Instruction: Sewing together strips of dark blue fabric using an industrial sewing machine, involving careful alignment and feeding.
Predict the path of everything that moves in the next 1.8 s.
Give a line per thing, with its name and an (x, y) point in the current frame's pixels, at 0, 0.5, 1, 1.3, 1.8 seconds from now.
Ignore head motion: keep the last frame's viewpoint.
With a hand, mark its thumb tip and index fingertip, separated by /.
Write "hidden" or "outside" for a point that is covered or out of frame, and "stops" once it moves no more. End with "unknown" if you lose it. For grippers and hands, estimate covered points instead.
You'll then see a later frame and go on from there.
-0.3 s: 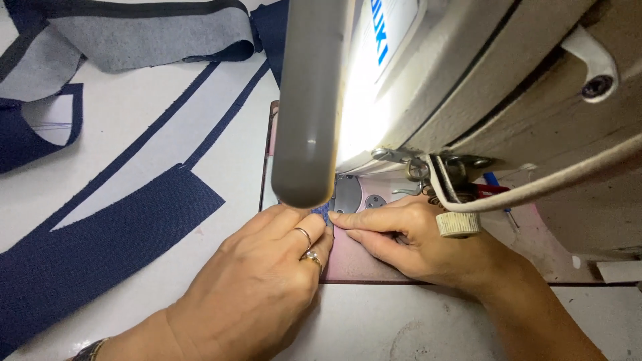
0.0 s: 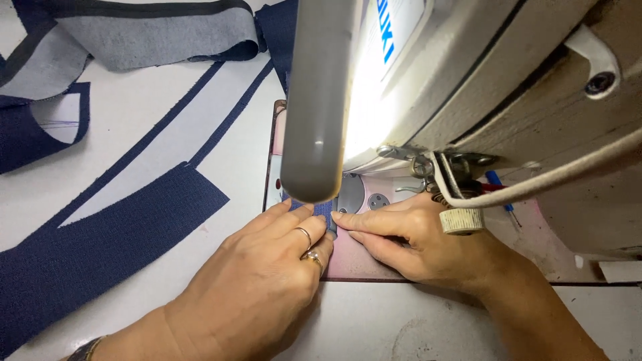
left hand: (317, 258)/(331, 236) (312, 263)/(335, 234) (310, 253)/(315, 258) (317, 262)/(322, 252) (318, 254)/(327, 238)

